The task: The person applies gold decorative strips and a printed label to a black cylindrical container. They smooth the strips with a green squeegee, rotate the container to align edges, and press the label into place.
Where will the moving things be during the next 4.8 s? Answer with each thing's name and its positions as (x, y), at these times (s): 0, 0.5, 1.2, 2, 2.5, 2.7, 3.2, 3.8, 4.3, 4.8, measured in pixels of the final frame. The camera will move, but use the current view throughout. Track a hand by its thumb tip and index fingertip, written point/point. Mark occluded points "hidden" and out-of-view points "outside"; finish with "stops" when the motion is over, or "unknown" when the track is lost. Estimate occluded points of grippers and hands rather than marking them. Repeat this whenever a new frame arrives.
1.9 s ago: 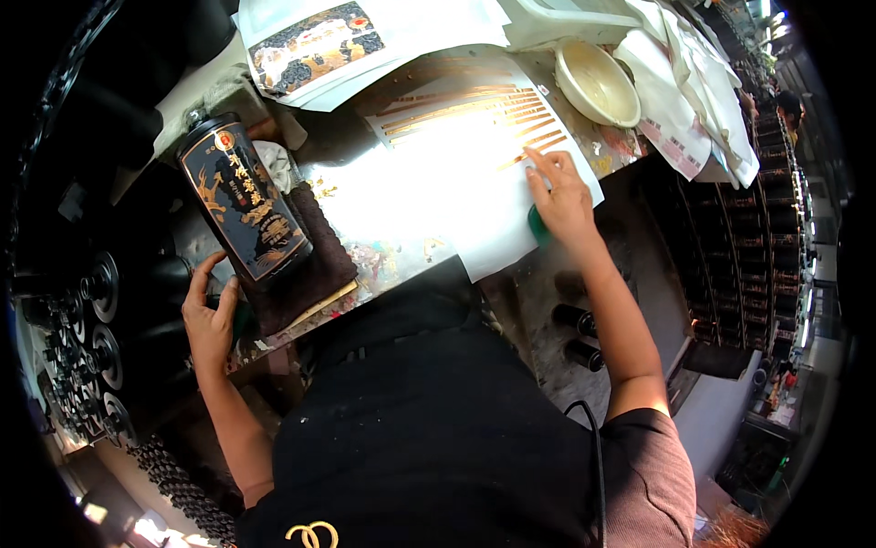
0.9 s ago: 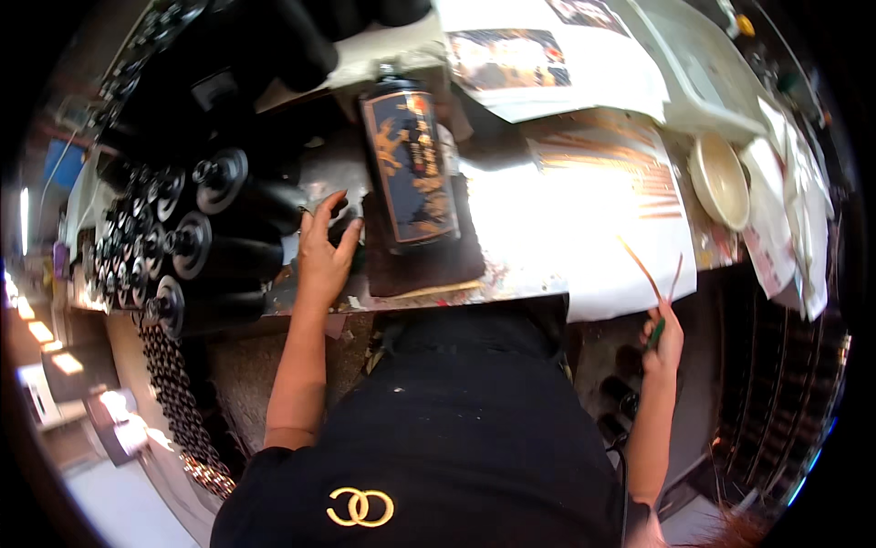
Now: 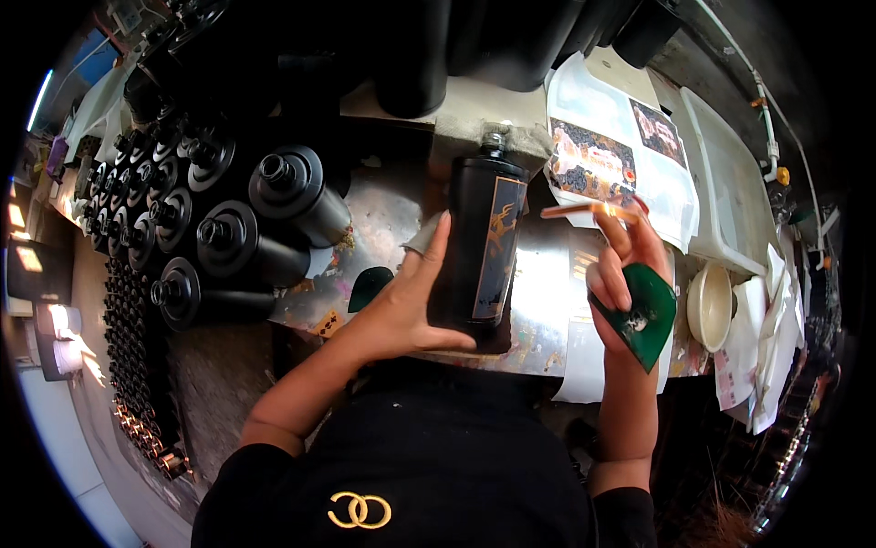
green squeegee: (638, 314) (589, 279) (588, 272) (572, 268) (559, 265) (533, 261) (520, 257) (531, 251) (571, 268) (568, 267)
gold decorative strip: (597, 208) (527, 177) (527, 181) (522, 182) (519, 182) (517, 180) (506, 179) (511, 181) (523, 177) (526, 182)
left hand: (470, 337)/(442, 215) (455, 156)/(455, 146) (479, 167)/(460, 146) (490, 168)/(464, 146) (488, 167)/(463, 145) (487, 164)/(462, 146) (470, 166)/(454, 149) (485, 230)/(440, 160) (459, 174)/(452, 135) (489, 166)/(487, 157)
right hand: (649, 233)/(625, 194) (592, 206)/(570, 179) (594, 205)/(577, 188) (581, 204)/(571, 197) (590, 199)/(550, 192) (545, 181)/(533, 188) (520, 171)/(529, 173) (547, 180)/(535, 180) (596, 195)/(574, 176) (589, 201)/(578, 183)

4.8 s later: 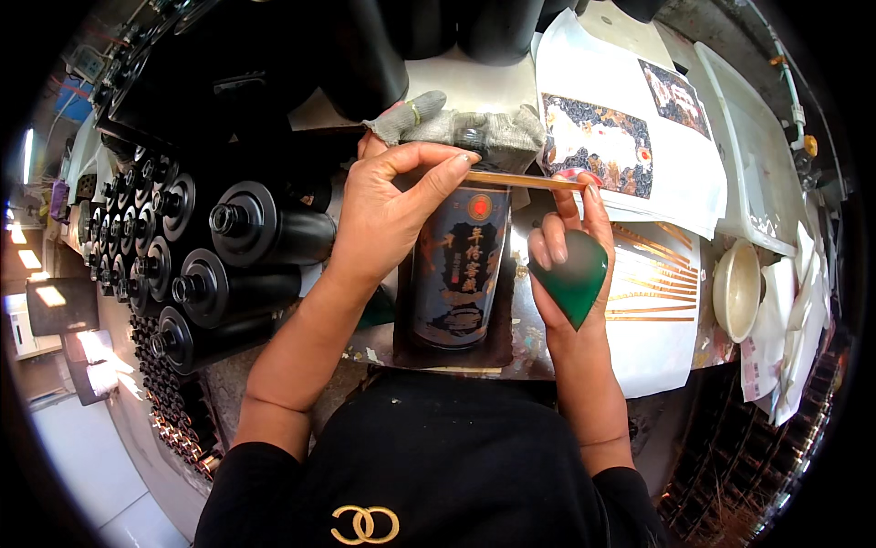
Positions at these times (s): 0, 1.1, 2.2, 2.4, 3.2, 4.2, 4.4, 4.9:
green squeegee: (572, 277) (556, 285) (567, 283) (564, 275) (547, 274) (540, 270) (534, 270) (530, 277)
gold decorative strip: (516, 181) (491, 176) (499, 183) (499, 183) (489, 178) (490, 180) (478, 179) (481, 178)
left hand: (466, 169)/(464, 156) (432, 208)/(444, 185) (452, 166)/(442, 169) (456, 168)/(441, 168) (441, 182)/(428, 145) (471, 171)/(454, 159) (465, 230)/(398, 159) (438, 185)/(431, 148)
right hand: (597, 195)/(581, 175) (576, 200)/(562, 180) (585, 202)/(590, 194) (583, 198)/(588, 192) (566, 190)/(546, 175) (562, 188)/(541, 178) (557, 189)/(533, 181) (545, 192)/(523, 184)

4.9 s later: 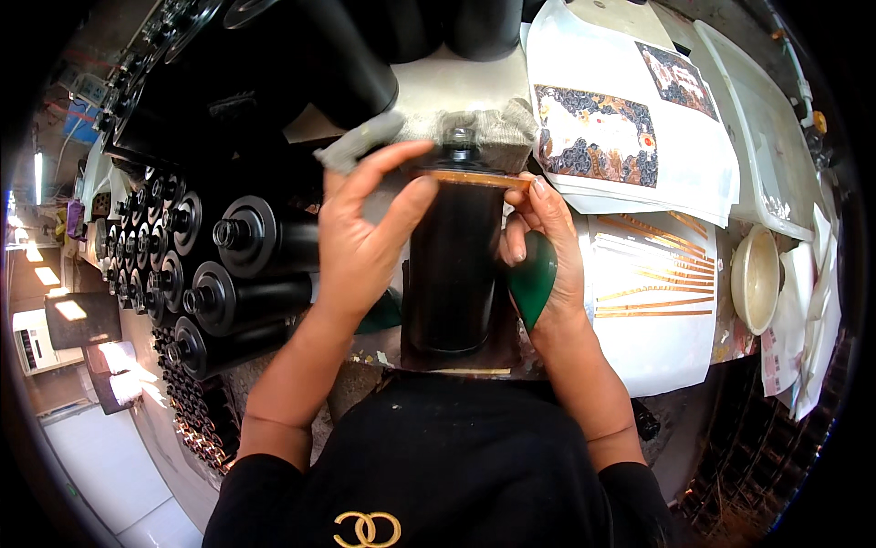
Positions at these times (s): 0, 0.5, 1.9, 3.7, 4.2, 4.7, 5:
green squeegee: (531, 277) (532, 276) (533, 274) (531, 271) (528, 266) (549, 211) (527, 256)
gold decorative strip: (474, 178) (483, 179) (476, 172) (468, 174) (456, 171) (459, 173) (470, 174)
left hand: (429, 189)/(420, 152) (462, 177)/(461, 168) (448, 167)/(453, 155) (473, 171)/(460, 170) (462, 161)/(445, 147) (432, 217)/(399, 169) (442, 173)/(441, 155)
right hand: (541, 188)/(520, 181) (544, 183)/(521, 176) (506, 171)/(488, 209) (500, 169)/(491, 211) (517, 162)/(492, 202) (592, 192)/(552, 176) (535, 191)/(526, 228)

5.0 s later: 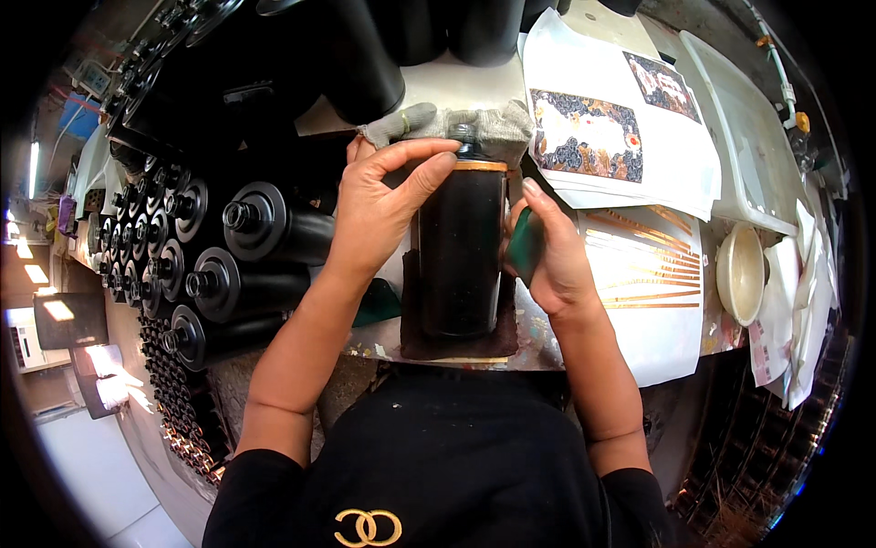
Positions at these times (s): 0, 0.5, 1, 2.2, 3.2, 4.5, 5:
green squeegee: (524, 244) (519, 244) (548, 205) (524, 198) (524, 194) (531, 189) (642, 366)
gold decorative strip: (653, 306) (653, 306) (653, 306) (653, 306) (653, 306) (653, 306) (682, 304)
left hand: (449, 164)/(446, 149) (463, 161)/(459, 155) (447, 195)/(402, 140) (461, 230)/(443, 178) (453, 227)/(437, 186) (413, 211)/(433, 207) (357, 244)/(360, 202)
right hand: (532, 184)/(524, 218) (525, 182)/(519, 219) (562, 198)/(563, 174) (528, 189)/(540, 175) (528, 187)/(540, 175) (538, 179)/(544, 174) (664, 318)/(674, 300)

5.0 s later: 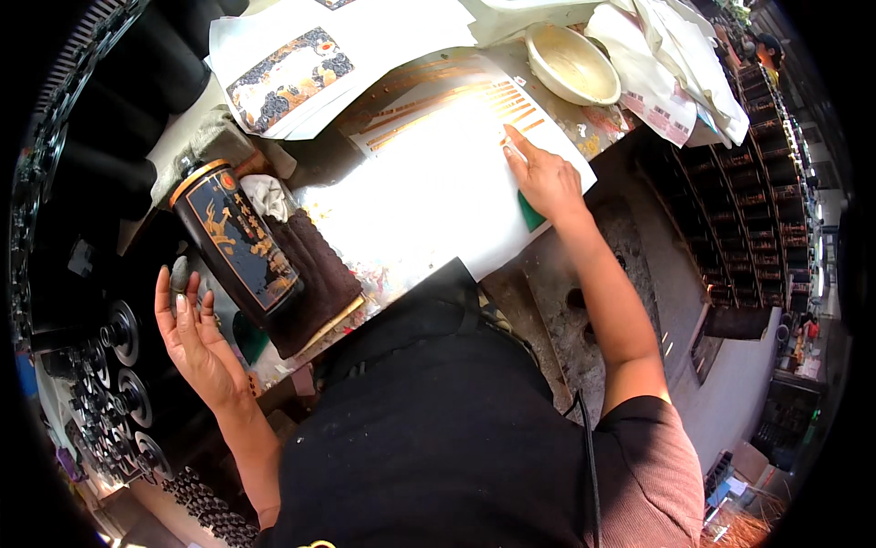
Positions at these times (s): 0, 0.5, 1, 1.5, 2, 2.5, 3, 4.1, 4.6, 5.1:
green squeegee: (530, 212) (543, 233) (591, 258) (532, 261) (420, 279) (436, 279) (441, 275) (436, 270) (432, 268) (368, 320)
gold decorative strip: (517, 132) (549, 187) (564, 212) (456, 201) (299, 274) (313, 283) (293, 302) (305, 286) (304, 284) (282, 294)
left hand: (177, 299)/(167, 270) (199, 325)/(176, 297) (210, 330)/(192, 307) (241, 319)/(214, 293) (305, 306)/(217, 274) (273, 326)/(245, 309) (265, 327)/(259, 322) (275, 312)/(241, 277) stops
right hand: (510, 156)/(511, 136) (544, 182)/(537, 195) (597, 217)/(584, 215) (500, 174)/(469, 181) (370, 199)/(341, 213) (393, 204)/(364, 217) (402, 202)/(374, 215) (398, 202)/(375, 211) (393, 205)/(371, 213) (299, 288)/(326, 219)

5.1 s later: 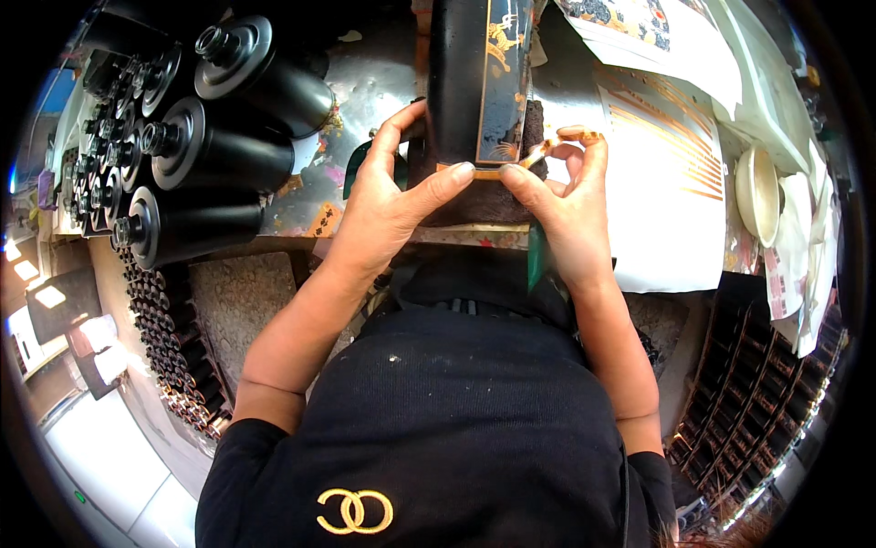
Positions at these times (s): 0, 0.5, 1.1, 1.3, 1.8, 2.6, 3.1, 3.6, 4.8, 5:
black bottle with printed label: (479, 75) (480, 77) (478, 76) (478, 72) (493, 72) (497, 74) (492, 75) stops
green squeegee: (537, 255) (531, 251) (530, 249) (563, 237) (592, 268) (602, 261) (587, 251) (577, 248) (571, 254) (568, 251)
gold decorative strip: (520, 166) (518, 164) (514, 164) (516, 169) (523, 175) (536, 177) (517, 176) (526, 175) (510, 176) (510, 176)
left hand: (472, 170)/(435, 110) (467, 172)/(434, 114) (437, 157)/(425, 105) (469, 191)/(414, 73) (473, 182)/(440, 96) (500, 186)/(447, 97) (479, 184)/(441, 81) (512, 176)/(448, 94) (504, 112)/(452, 58) (508, 114)/(451, 57)
right hand: (505, 171)/(565, 135) (503, 167)/(554, 127) (496, 168)/(554, 128) (562, 153)/(578, 139) (612, 186)/(596, 176) (624, 180)/(599, 163) (599, 171)/(575, 161) (587, 165)/(561, 157) (568, 169)/(551, 167) (565, 169)/(551, 167)

